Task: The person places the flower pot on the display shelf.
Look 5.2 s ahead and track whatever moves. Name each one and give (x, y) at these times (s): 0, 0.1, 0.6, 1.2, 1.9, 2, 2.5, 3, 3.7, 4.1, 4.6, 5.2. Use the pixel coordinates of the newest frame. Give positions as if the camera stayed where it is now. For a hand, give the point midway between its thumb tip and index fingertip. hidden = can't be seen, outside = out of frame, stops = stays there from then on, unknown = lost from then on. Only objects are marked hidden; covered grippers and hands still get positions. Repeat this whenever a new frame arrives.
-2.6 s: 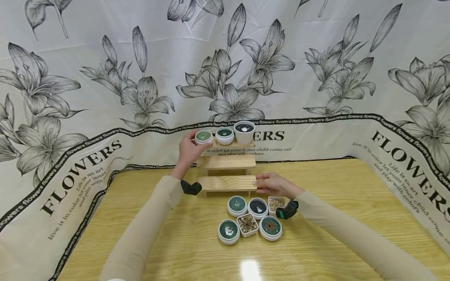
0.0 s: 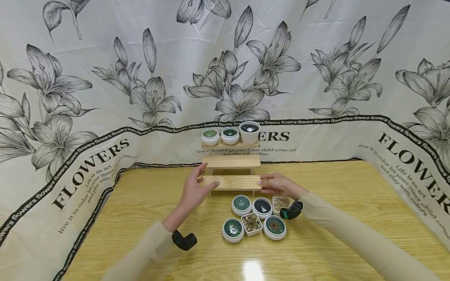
round white pot with dark green top: (233, 229) (233, 229) (233, 229) (233, 229) (233, 230) (233, 229) (233, 230) (233, 230) (233, 229) (229, 227) (228, 221) (233, 212)
left hand: (220, 171) (221, 174) (231, 191) (238, 210) (242, 223) (243, 224) (241, 228) (240, 229) (240, 229) (238, 227) (236, 221) (241, 212)

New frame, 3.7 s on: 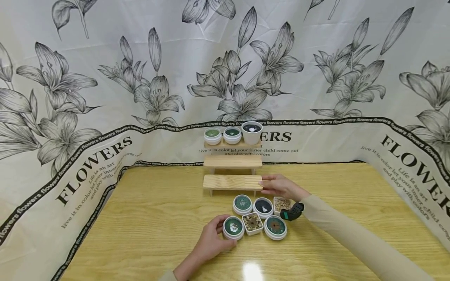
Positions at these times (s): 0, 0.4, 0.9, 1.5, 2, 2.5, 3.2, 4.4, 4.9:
round white pot with dark green top: (233, 228) (230, 227) (229, 220) (234, 211) (242, 204) (249, 197) (251, 179) (252, 156) (251, 154)
left hand: (241, 228) (238, 227) (237, 220) (242, 211) (250, 205) (257, 198) (259, 180) (259, 157) (258, 155)

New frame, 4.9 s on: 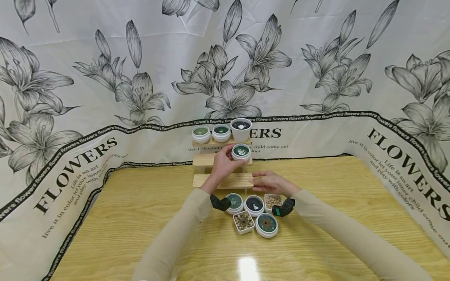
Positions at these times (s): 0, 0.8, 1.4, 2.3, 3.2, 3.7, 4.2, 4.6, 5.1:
left hand: (248, 153) (246, 153) (246, 152) (245, 150) (242, 161) (245, 175) (247, 189) (248, 202) (248, 214)

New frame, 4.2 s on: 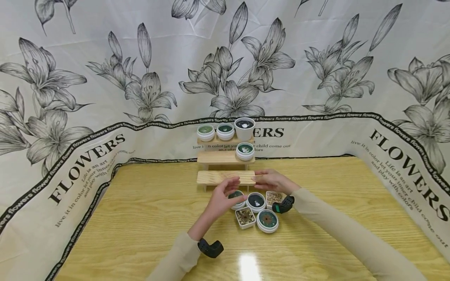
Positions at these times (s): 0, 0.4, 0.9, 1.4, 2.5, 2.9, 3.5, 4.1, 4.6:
square white pot with pebbles: (245, 217) (245, 217) (245, 217) (247, 218) (245, 218) (244, 219) (240, 216) (236, 206) (233, 190)
left hand: (249, 186) (251, 199) (250, 210) (254, 219) (253, 218) (251, 218) (248, 216) (243, 205) (240, 189)

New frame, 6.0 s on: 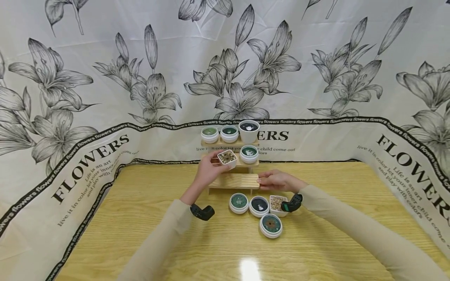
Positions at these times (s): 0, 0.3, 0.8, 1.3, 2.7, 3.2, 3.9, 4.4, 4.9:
left hand: (235, 158) (234, 156) (234, 155) (232, 154) (233, 156) (234, 167) (240, 183) (241, 191) (243, 198)

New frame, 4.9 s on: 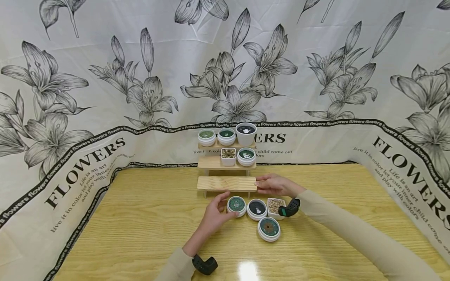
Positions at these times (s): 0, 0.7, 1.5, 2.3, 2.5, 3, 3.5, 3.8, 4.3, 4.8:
round white pot with teal green top: (236, 206) (236, 206) (236, 205) (236, 205) (233, 204) (228, 202) (223, 199) (218, 195) (214, 185) (212, 174)
left hand: (241, 201) (242, 204) (244, 205) (243, 204) (242, 203) (237, 201) (232, 198) (227, 194) (223, 184) (221, 174)

